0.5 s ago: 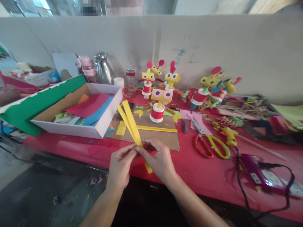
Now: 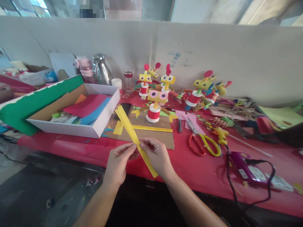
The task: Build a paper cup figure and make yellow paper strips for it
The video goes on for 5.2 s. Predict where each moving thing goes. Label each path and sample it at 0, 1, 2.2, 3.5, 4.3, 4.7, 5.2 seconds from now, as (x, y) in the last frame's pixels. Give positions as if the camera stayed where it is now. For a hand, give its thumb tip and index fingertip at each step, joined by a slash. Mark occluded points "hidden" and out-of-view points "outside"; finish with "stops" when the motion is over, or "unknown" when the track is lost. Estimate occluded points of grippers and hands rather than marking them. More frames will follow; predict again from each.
yellow paper strip with lengthwise crease: (138, 142) (137, 140) (145, 140) (142, 144) (122, 156) (151, 141) (150, 146)
flat yellow paper strip: (134, 141) (132, 140) (130, 142) (134, 131) stops
left hand: (139, 145)/(138, 144) (140, 145)/(138, 146) (134, 141)/(135, 141) (180, 207)/(190, 203) (104, 154)/(86, 145) (133, 167)/(135, 155) (144, 147)/(151, 141)
right hand: (141, 143)/(138, 140) (138, 144)/(136, 145) (146, 144)/(144, 144) (157, 148)/(152, 143) (144, 159)/(140, 156) (166, 149)/(161, 145) (161, 148)/(156, 145)

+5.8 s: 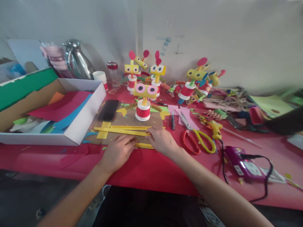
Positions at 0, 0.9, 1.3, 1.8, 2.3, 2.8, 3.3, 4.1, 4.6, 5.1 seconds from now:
left hand: (135, 146)/(138, 142) (135, 146)/(137, 147) (137, 145)/(138, 146) (137, 147)/(141, 144) (139, 145)/(144, 145) (147, 145)/(149, 147) (146, 144)/(148, 145) (145, 141)/(148, 142) (148, 141)/(150, 143) (147, 144)/(150, 146)
right hand: (148, 136)/(147, 134) (156, 146)/(152, 148) (156, 145)/(153, 147) (175, 142)/(172, 141) (178, 142)/(174, 140) (162, 144)/(155, 145) (161, 141)/(154, 142) (160, 144)/(155, 143) (159, 143)/(156, 143) (165, 143)/(158, 143)

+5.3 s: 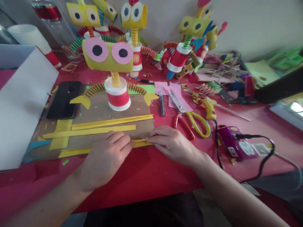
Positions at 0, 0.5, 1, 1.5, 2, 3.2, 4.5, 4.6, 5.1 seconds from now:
yellow paper strip with lengthwise crease: (109, 148) (105, 147) (107, 145) (109, 144) (109, 143) (104, 143) (115, 145) (114, 146) (111, 146)
left hand: (128, 146)/(132, 145) (125, 150)/(131, 149) (128, 150)/(131, 149) (132, 145)/(132, 145) (132, 142)/(130, 146) (133, 146)/(144, 143) (112, 149)/(113, 149) (110, 148)/(111, 150) (88, 148)/(84, 154)
right hand: (154, 139)/(145, 143) (154, 144)/(147, 144) (153, 145)/(147, 146) (153, 141)/(150, 143) (152, 140)/(153, 143) (159, 142)/(149, 142) (132, 160)/(129, 142) (130, 161)/(126, 144) (131, 161)/(125, 145)

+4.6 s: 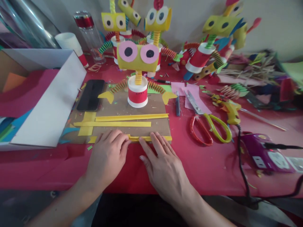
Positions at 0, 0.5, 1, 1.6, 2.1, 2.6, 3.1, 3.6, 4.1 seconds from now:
left hand: (128, 140)/(128, 142) (109, 138)/(105, 142) (97, 140)/(96, 142) (125, 158)/(132, 143) (108, 161)/(110, 143) (121, 140)/(130, 131) (122, 144)/(129, 138) (119, 144)/(126, 137) (110, 147)/(120, 138)
right hand: (145, 154)/(142, 138) (146, 155)/(141, 139) (141, 156)/(135, 141) (139, 158)/(134, 142) (140, 157)/(135, 142) (139, 158)/(134, 141) (139, 158)/(136, 139) (138, 159)/(134, 139) (137, 158)/(133, 140)

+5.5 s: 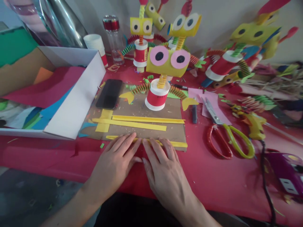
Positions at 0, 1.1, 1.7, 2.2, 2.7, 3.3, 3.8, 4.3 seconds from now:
yellow paper strip with lengthwise crease: (144, 141) (140, 142) (148, 142) (150, 143) (150, 142) (150, 141) (148, 140) (151, 141)
left hand: (136, 155)/(141, 141) (122, 151)/(112, 132) (139, 148)/(146, 142) (144, 146)/(150, 144) (143, 147)/(150, 143) (145, 143)/(150, 143) (144, 138)/(148, 141) (150, 140)/(154, 142)
right hand: (147, 158)/(144, 141) (145, 157)/(143, 141) (165, 148)/(155, 145) (166, 144)/(160, 145) (166, 144)/(162, 149) (166, 141)/(165, 145) (167, 139)/(166, 143) (171, 143)/(166, 146)

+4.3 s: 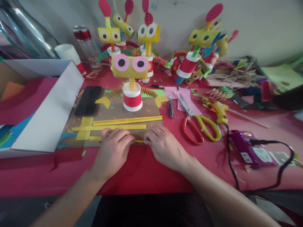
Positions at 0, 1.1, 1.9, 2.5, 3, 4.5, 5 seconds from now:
yellow paper strip with lengthwise crease: (132, 141) (126, 134) (125, 133) (120, 135) (119, 136) (120, 139) (119, 139)
left hand: (130, 140)/(135, 141) (122, 134)/(127, 136) (118, 133)/(124, 134) (142, 133)/(144, 128) (146, 131)/(143, 136) (147, 133)/(146, 136) (147, 133)/(145, 134)
right hand: (150, 139)/(147, 143) (154, 133)/(153, 132) (155, 133)/(158, 133) (154, 131)/(152, 134) (149, 133)/(151, 123) (152, 125)/(154, 133) (151, 125)/(150, 132)

